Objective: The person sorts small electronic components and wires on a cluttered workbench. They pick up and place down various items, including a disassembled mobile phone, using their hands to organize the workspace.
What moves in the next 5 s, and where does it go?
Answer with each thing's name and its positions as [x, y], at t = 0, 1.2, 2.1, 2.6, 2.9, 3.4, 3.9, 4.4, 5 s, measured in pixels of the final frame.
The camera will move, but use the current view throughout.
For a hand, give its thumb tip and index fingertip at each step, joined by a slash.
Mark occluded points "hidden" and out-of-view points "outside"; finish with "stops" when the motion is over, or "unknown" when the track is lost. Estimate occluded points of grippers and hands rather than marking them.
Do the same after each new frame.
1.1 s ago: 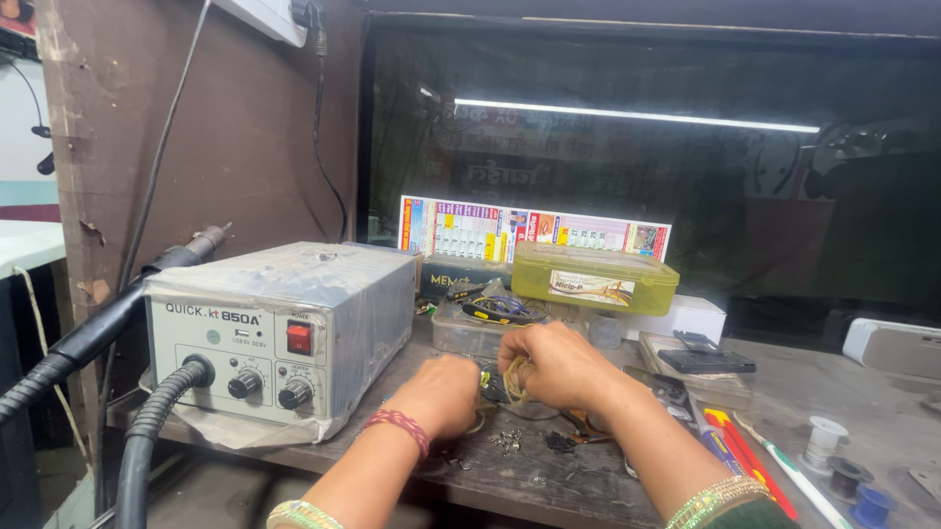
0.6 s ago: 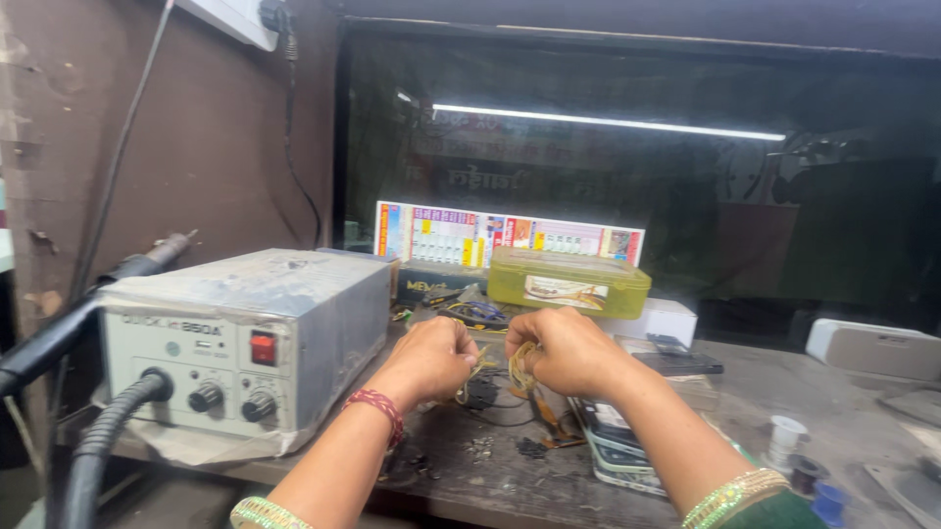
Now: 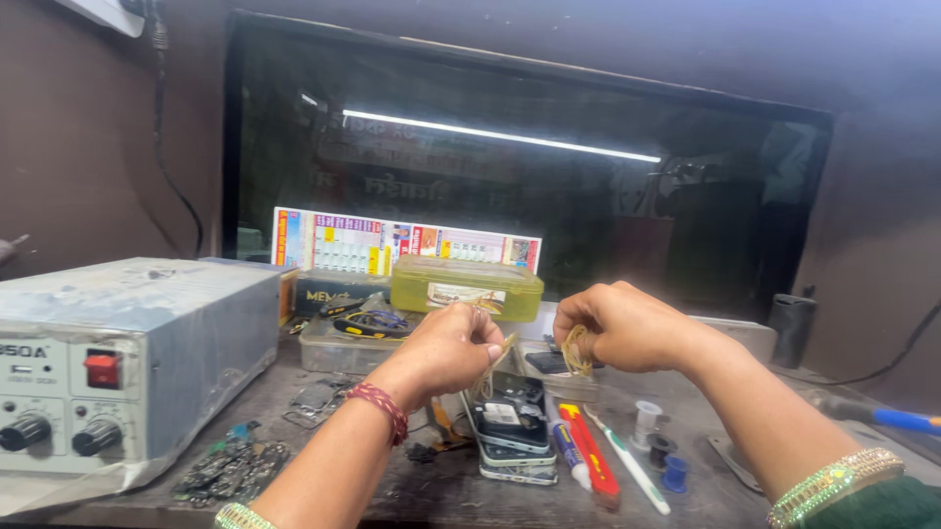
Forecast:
small bunch of yellow rubber bands: [490, 360] [545, 357] [555, 358] stops
thin black cable: [422, 422] [422, 422] [422, 422] [422, 422] [422, 422] [422, 422] [422, 422] [397, 413] [393, 392]
left hand: [499, 349]/[497, 353] [546, 346]/[543, 337] [542, 333]/[541, 332] [539, 340]/[543, 336] [505, 342]/[505, 340] [388, 354]/[396, 349] [348, 413]/[383, 410] [356, 400]/[362, 399] [357, 345]/[361, 340]
right hand: [581, 347]/[564, 346] [579, 353]/[577, 348] [584, 343]/[572, 339] [558, 345]/[557, 346] [535, 353]/[538, 359] [426, 366]/[427, 366] [424, 388]/[409, 390] [407, 406]/[398, 389] [406, 328]/[407, 335]

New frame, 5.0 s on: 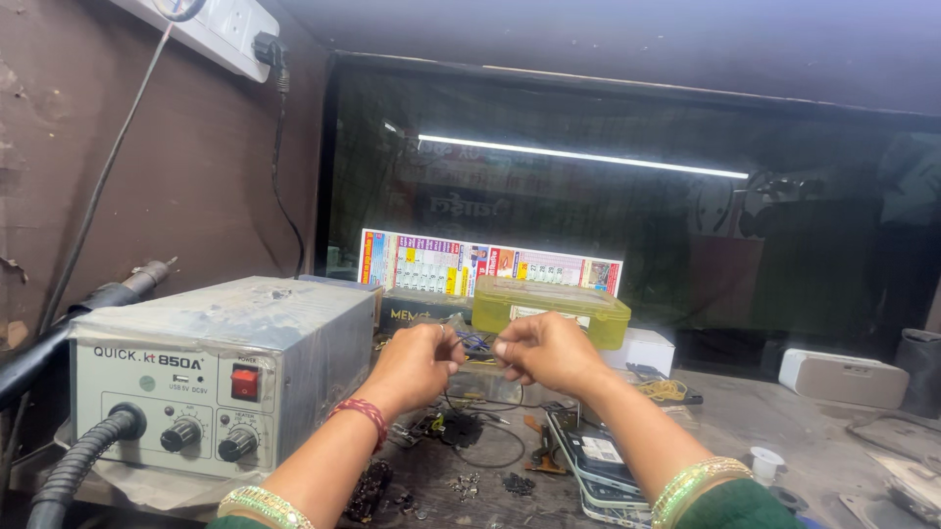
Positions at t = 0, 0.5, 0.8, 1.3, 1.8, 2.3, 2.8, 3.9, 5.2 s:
thin black cable: [482, 411] [494, 374] [483, 387] [501, 415] [517, 409] [507, 373] [516, 366] [585, 419] outside
left hand: [453, 364]/[456, 359] [476, 319]/[480, 314] [495, 306]/[504, 300] [512, 371]/[513, 319] [520, 360]/[523, 358] [509, 339]/[512, 336] [513, 311]/[521, 307] [540, 403]/[559, 384] outside
right hand: [499, 350]/[499, 357] [501, 327]/[500, 328] [490, 340]/[487, 318] [518, 317]/[516, 311] [539, 291]/[531, 286] [566, 273]/[561, 268] [518, 412]/[530, 370] [631, 436]/[624, 430] outside/[627, 517]

